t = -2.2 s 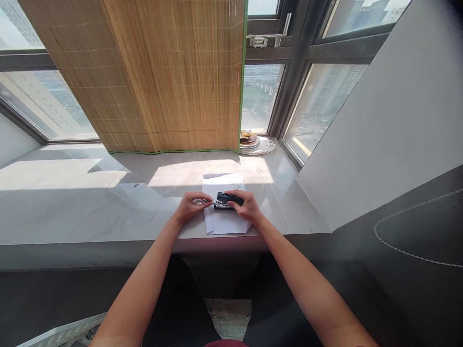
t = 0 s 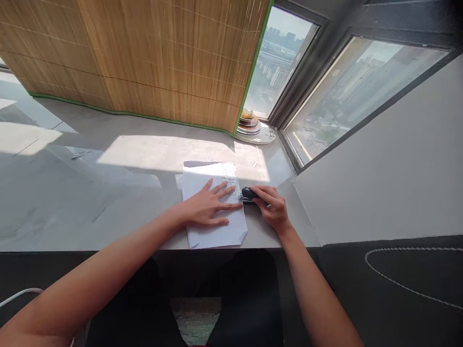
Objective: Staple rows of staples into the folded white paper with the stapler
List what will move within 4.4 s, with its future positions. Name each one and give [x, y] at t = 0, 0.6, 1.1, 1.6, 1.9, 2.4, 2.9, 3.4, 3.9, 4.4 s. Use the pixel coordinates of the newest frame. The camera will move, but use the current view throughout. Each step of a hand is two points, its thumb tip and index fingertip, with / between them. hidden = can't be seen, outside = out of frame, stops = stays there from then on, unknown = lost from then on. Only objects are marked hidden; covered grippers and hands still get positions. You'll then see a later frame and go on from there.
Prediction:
black stapler with orange button: [251, 196] [246, 193] [244, 193] [243, 195] [242, 195] [251, 187] [253, 183] [228, 189] [250, 197] [205, 194]
folded white paper: [213, 205] [213, 205] [213, 205] [213, 205] [213, 205] [213, 205] [213, 205] [231, 211] [248, 208] [204, 204]
right hand: [256, 197]/[249, 188] [252, 196]/[244, 184] [251, 197]/[240, 186] [249, 197]/[235, 187] [249, 197]/[234, 189] [261, 189]/[252, 178] [258, 188]/[258, 172] [233, 197]/[231, 180] [255, 172]/[256, 166] [198, 170]/[202, 156]

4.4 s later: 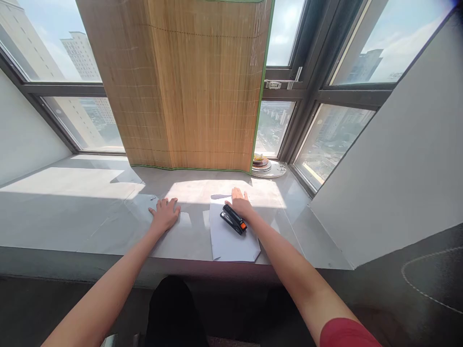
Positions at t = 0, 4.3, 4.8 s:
black stapler with orange button: [234, 220] [189, 214] [189, 214]
folded white paper: [234, 228] [190, 224] [190, 224]

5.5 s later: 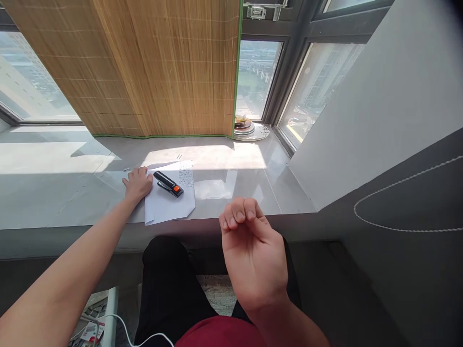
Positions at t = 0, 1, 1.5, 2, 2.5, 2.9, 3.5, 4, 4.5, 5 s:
black stapler with orange button: [168, 184] [168, 184] [172, 185] [213, 180] [219, 179] [223, 182] [222, 182] [223, 181] [222, 181] [196, 184]
folded white paper: [169, 192] [169, 192] [171, 195] [211, 191] [217, 189] stops
left hand: [149, 174]/[148, 170] [147, 175]/[147, 172] [146, 175]/[147, 172] [145, 175]/[145, 170] [205, 188]/[205, 179] [207, 191]/[206, 180] [207, 192]/[206, 181] [208, 192]/[204, 178] [208, 192]/[203, 179] [175, 177]/[185, 172]
right hand: [241, 209]/[253, 223] [163, 186]/[169, 173] [170, 190]/[175, 192] [212, 185]/[215, 188] [221, 185]/[221, 181] [229, 182]/[224, 174] [234, 175]/[231, 176] [240, 172]/[241, 186] [227, 177]/[227, 173] [204, 187]/[196, 184]

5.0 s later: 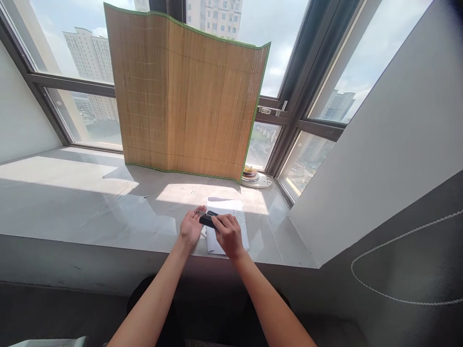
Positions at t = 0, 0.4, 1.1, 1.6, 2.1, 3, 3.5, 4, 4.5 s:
black stapler with orange button: [210, 220] [209, 222] [224, 221] [227, 224] stops
small strip of staples: hidden hidden hidden hidden [248, 217] [267, 202] stops
left hand: [191, 210]/[201, 206] [192, 214]/[201, 208] [200, 212]/[208, 218] [201, 211]/[210, 222] [201, 211]/[210, 221] [205, 214]/[209, 221] [195, 196]/[194, 193] [195, 205]/[199, 206] [206, 208]/[209, 212]
right hand: [217, 223]/[210, 220] [207, 229]/[202, 226] [226, 220]/[226, 217] [203, 225]/[202, 229] [248, 220]/[242, 221] [269, 212]/[265, 209] [267, 216]/[264, 213] [267, 216]/[264, 213] [236, 220]/[238, 217]

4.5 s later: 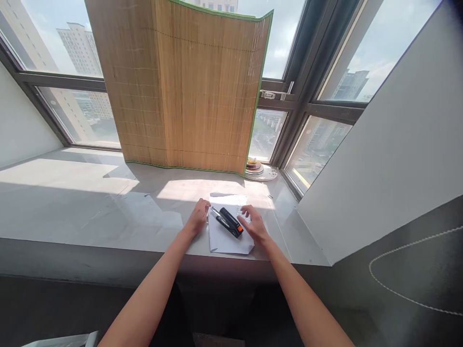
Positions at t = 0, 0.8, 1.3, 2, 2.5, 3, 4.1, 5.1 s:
black stapler with orange button: [230, 222] [232, 220] [232, 220] [238, 219] [228, 223] [270, 223] [256, 214] [257, 217]
left hand: [207, 204]/[210, 208] [217, 217]/[220, 217] [218, 218]/[222, 218] [218, 217]/[221, 217] [219, 223]/[219, 214] [220, 218]/[219, 216] [247, 240]/[255, 225] [247, 240]/[255, 226]
right hand: [240, 216]/[241, 212] [235, 225]/[232, 216] [235, 225]/[232, 216] [238, 223]/[238, 214] [228, 226]/[227, 217] [269, 226]/[268, 217] [261, 220]/[253, 207] [264, 222]/[247, 212]

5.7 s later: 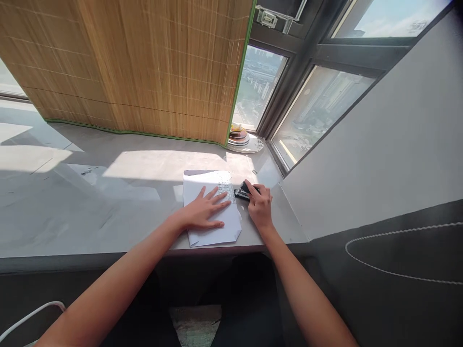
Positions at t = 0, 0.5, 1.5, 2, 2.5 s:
black stapler with orange button: [244, 192] [249, 190] [247, 192] [248, 199] [187, 196]
folded white paper: [211, 208] [211, 208] [256, 212] [251, 211] [190, 209]
left hand: [224, 225]/[233, 203] [194, 183]/[199, 173] [156, 184]/[153, 177] [156, 184]/[153, 177] [131, 190]/[137, 180]
right hand: [253, 195]/[245, 181] [253, 193]/[254, 185] [248, 199]/[250, 193] [246, 179]/[247, 171] [186, 175]/[191, 163]

